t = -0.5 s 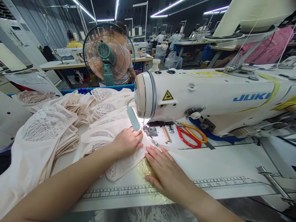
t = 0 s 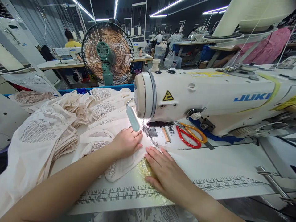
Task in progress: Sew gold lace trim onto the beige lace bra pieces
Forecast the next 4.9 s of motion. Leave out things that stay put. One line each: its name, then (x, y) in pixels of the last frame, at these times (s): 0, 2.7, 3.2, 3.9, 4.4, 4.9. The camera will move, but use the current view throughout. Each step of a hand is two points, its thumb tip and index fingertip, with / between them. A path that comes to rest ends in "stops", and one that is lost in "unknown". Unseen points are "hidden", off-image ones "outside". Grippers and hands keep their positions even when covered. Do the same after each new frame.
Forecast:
beige lace bra piece: (113, 139) (108, 108) stops
beige lace bra piece: hidden outside (131, 202) (110, 158) (101, 144) (101, 140)
left hand: (141, 144)/(141, 136) outside unknown
right hand: (145, 175)/(144, 157) (176, 210)/(172, 201) unknown

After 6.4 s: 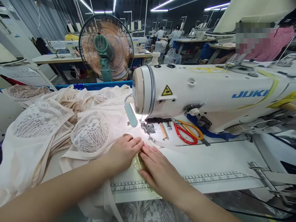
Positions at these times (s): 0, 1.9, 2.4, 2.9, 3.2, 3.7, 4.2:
beige lace bra piece: (99, 136) (97, 166) (109, 158) (107, 162) (107, 159) (108, 157) (109, 149)
left hand: (133, 152)/(144, 144) (88, 140)/(88, 143) (130, 124)/(129, 122) unknown
right hand: (142, 169)/(138, 153) (155, 166)/(150, 166) (128, 160)/(127, 152) (132, 166)/(128, 156) (139, 167)/(134, 151) (144, 166)/(140, 150) (145, 161)/(142, 146)

